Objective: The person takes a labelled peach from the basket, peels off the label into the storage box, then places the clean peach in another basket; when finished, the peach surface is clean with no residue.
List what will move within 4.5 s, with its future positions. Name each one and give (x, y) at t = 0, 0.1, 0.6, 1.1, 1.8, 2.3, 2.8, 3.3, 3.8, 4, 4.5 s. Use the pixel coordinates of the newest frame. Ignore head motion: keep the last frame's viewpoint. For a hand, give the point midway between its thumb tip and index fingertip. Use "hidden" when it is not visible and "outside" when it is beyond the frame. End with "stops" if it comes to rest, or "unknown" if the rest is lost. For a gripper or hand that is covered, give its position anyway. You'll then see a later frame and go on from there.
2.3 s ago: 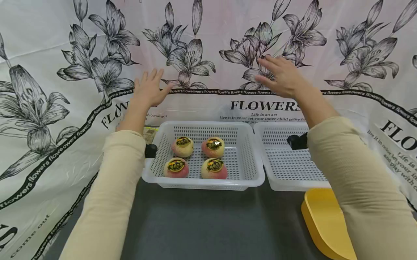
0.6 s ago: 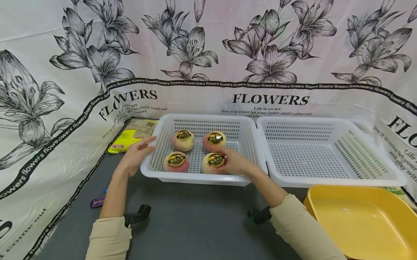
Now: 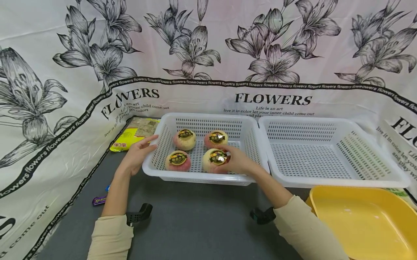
yellow-pink peach: (216, 161) (217, 154) (226, 173) (235, 211) stops
black and gold sticker label: (220, 157) (223, 150) (239, 170) (239, 208) stops
left hand: (162, 140) (162, 140) (162, 140) (162, 139) (191, 138) (247, 199) (241, 200) (238, 203) stops
right hand: (218, 157) (221, 151) (232, 170) (237, 207) (236, 206) (237, 205) (237, 205) (244, 194) (250, 198) stops

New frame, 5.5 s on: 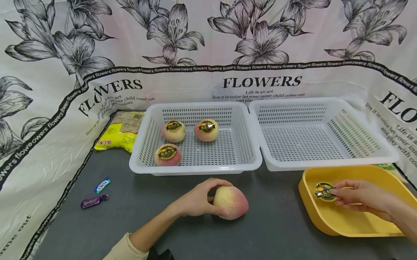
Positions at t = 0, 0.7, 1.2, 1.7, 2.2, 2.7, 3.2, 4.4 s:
yellow-pink peach: (231, 203) (231, 203) (231, 203) (230, 202) (230, 202) (231, 202) (230, 203) (276, 122)
left hand: (232, 197) (232, 198) (232, 198) (232, 198) (232, 197) (202, 156) (143, 131) (146, 137)

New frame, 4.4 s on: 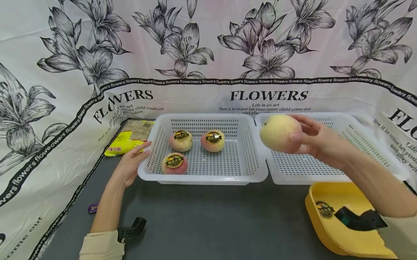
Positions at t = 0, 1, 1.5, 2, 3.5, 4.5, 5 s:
right hand: (288, 127) (284, 123) (277, 132) (288, 124) (200, 143) (178, 161) (177, 160)

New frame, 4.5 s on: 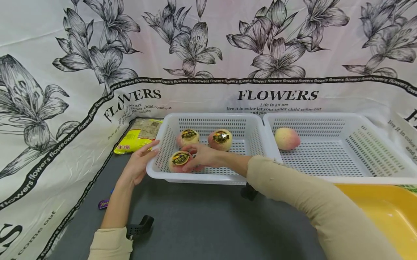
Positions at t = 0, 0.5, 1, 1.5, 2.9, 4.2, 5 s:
red-speckled peach: (181, 162) (181, 162) (187, 151) (219, 167) (243, 217) stops
black and gold sticker label: (180, 158) (181, 158) (189, 146) (229, 163) (248, 217) stops
left hand: (163, 144) (163, 144) (163, 144) (163, 143) (197, 149) (246, 212) (247, 212)
right hand: (185, 160) (184, 159) (191, 149) (224, 163) (245, 213) (268, 200) (259, 212)

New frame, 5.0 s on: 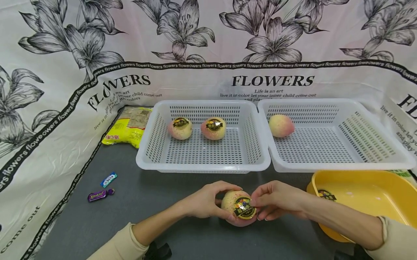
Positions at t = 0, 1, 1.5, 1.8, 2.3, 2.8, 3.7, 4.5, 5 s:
red-speckled peach: (239, 208) (240, 209) (241, 209) (240, 208) (240, 209) (240, 210) (238, 209) (238, 209) (252, 191)
black and gold sticker label: (244, 208) hidden hidden hidden (343, 224) stops
left hand: (241, 203) (240, 203) (239, 203) (239, 203) (239, 203) (239, 203) (194, 143) (153, 137) (154, 138)

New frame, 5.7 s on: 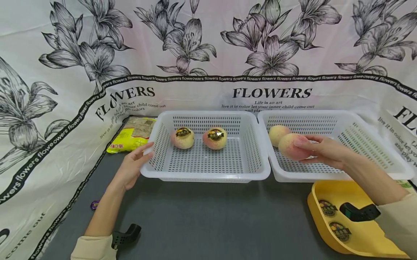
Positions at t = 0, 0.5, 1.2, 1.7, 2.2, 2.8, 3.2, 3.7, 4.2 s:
red-speckled peach: (295, 147) (287, 154) stops
peach with a shiny label: (215, 139) (215, 139) (215, 139) (215, 139) (215, 139) (215, 139) (215, 139) (215, 137) (215, 128)
right hand: (299, 140) (288, 146) (304, 136) (281, 93) (232, 107) (221, 119) (217, 131) (217, 135) (220, 128)

